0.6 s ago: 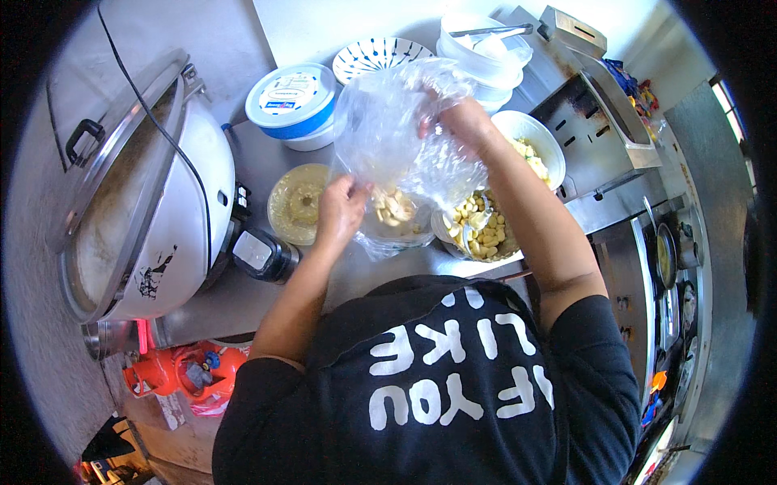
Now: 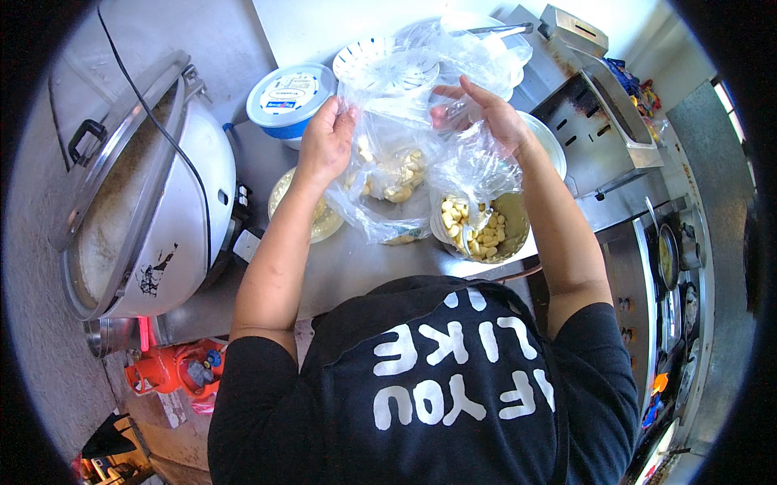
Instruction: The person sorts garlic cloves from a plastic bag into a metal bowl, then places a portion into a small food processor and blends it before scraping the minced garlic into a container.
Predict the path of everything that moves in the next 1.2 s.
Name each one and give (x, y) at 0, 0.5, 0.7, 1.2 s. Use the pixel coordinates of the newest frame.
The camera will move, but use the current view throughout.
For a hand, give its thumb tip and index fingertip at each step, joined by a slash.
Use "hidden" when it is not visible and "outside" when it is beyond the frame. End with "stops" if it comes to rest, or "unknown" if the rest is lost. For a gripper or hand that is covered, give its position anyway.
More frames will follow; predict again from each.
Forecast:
bunch of peeled garlic cloves: (398, 177) (381, 197) stops
left hand: (353, 109)/(353, 105) (375, 85)/(365, 85) (390, 95)/(377, 98) (378, 166)/(375, 150)
right hand: (463, 76)/(434, 93) (467, 91)/(442, 105) (455, 103)/(443, 115) (414, 132)/(412, 130)

